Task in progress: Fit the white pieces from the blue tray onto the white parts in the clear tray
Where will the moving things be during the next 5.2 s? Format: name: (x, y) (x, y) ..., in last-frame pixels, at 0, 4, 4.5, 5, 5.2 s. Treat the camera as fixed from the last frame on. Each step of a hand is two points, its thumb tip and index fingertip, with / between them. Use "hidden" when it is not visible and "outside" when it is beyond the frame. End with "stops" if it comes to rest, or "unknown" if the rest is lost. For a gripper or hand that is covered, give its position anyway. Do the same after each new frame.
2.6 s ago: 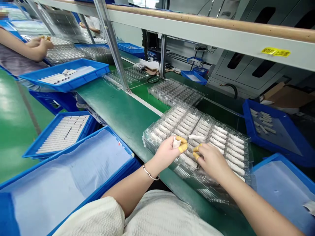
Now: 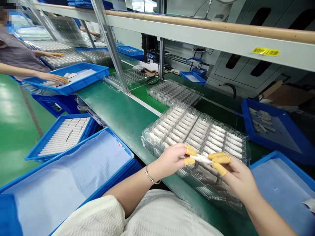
right hand: (215, 163)/(213, 164) (295, 201)/(299, 203) (287, 201)/(291, 202) unknown

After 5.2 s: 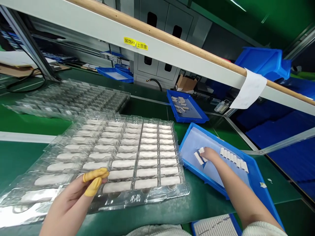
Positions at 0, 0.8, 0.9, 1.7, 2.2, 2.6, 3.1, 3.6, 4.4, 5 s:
bunch of white plastic covers: (201, 156) (194, 150) (180, 179) (154, 214) (154, 217) (156, 216) (157, 206) (154, 178) (146, 182) (145, 186)
left hand: (100, 180)/(103, 173) (132, 200)/(135, 182) (161, 231)/(164, 193) (159, 229)/(154, 223) (158, 223)/(151, 222) (157, 223)/(154, 218) (154, 217)/(154, 208) (155, 197)/(152, 177) (157, 190)/(158, 172) (143, 187)/(146, 175)
right hand: (201, 154)/(203, 152) (188, 156)/(189, 153) (171, 187)/(172, 179) (149, 222)/(147, 203) (154, 220)/(145, 217) (152, 228)/(145, 218) (157, 214)/(150, 206) (166, 186)/(160, 184) (151, 186)/(148, 176) (148, 188)/(149, 175)

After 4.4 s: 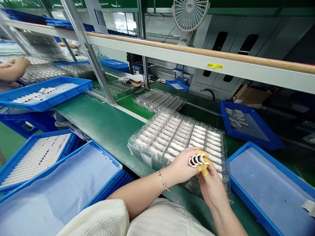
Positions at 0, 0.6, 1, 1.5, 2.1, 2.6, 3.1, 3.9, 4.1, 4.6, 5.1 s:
bunch of white plastic covers: (198, 160) (196, 162) (177, 154) (172, 158) (164, 143) (159, 138) (173, 151) (169, 157) (168, 152) (163, 144) (164, 146)
white curved plastic cover: hidden hidden (195, 160) (189, 161) (177, 149) (179, 141) hidden hidden hidden hidden hidden
white curved plastic cover: hidden hidden hidden hidden hidden hidden hidden (184, 154) (187, 152) (187, 138) (184, 135)
left hand: (206, 168)/(209, 157) (193, 163)/(197, 157) (190, 162)/(191, 152) (184, 164)/(185, 156) (174, 147)/(174, 146) (167, 142)/(167, 137) (172, 152)/(175, 149) (179, 157)/(181, 148) (178, 155)/(177, 153) (173, 146)/(174, 139) (174, 148)/(175, 141)
right hand: (201, 165)/(198, 159) (200, 163)/(200, 158) (207, 172)/(201, 168) (201, 173)/(194, 166) (184, 152)/(182, 150) (179, 142)/(181, 143) (176, 146)/(177, 147) (195, 160)/(192, 159) (202, 149)/(197, 148) (187, 142)/(189, 139) (182, 137)/(183, 134)

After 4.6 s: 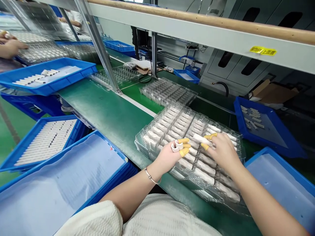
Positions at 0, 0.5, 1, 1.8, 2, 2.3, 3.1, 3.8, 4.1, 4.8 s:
bunch of white plastic covers: (176, 146) (178, 149) (187, 158) (186, 162) (184, 154) (184, 151) (181, 149) (183, 152) (182, 152) (202, 153)
white curved plastic cover: (202, 140) (197, 136) (199, 133) (199, 133) (199, 133) (199, 133) hidden hidden hidden hidden
white curved plastic cover: hidden hidden (199, 157) (210, 167) (208, 161) (203, 155) (201, 129) stops
left hand: (190, 151)/(189, 142) (190, 153)/(190, 144) (193, 162)/(196, 157) (203, 168)/(204, 162) (199, 160)/(197, 161) (200, 156)/(198, 153) (199, 155)/(195, 152) (202, 158)/(197, 154) (200, 157)/(196, 154) (198, 161)/(200, 149)
right hand: (203, 145)/(204, 141) (195, 138)/(196, 134) (206, 157)/(204, 156) (225, 172)/(221, 171) (225, 163)/(221, 159) (208, 159)/(208, 154) (199, 133)/(199, 131) (196, 132)/(194, 130) (197, 131)/(195, 132) (199, 158)/(200, 161)

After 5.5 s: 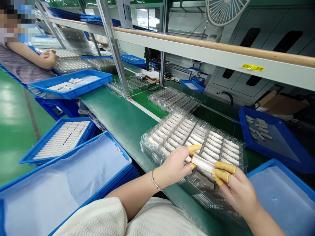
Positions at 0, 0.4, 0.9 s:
bunch of white plastic covers: (203, 165) (206, 163) (198, 151)
left hand: (193, 163)/(199, 151) (199, 162)/(199, 159) (196, 150)/(194, 150)
right hand: (218, 177)/(212, 173) (217, 167)/(215, 170) (203, 155)/(203, 152)

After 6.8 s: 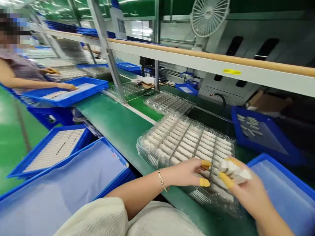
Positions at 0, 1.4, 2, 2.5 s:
bunch of white plastic covers: hidden (211, 182) (210, 184) (214, 176)
left hand: (211, 185)/(213, 169) (198, 174)/(201, 171) (199, 178)/(199, 176) (206, 187)/(200, 181)

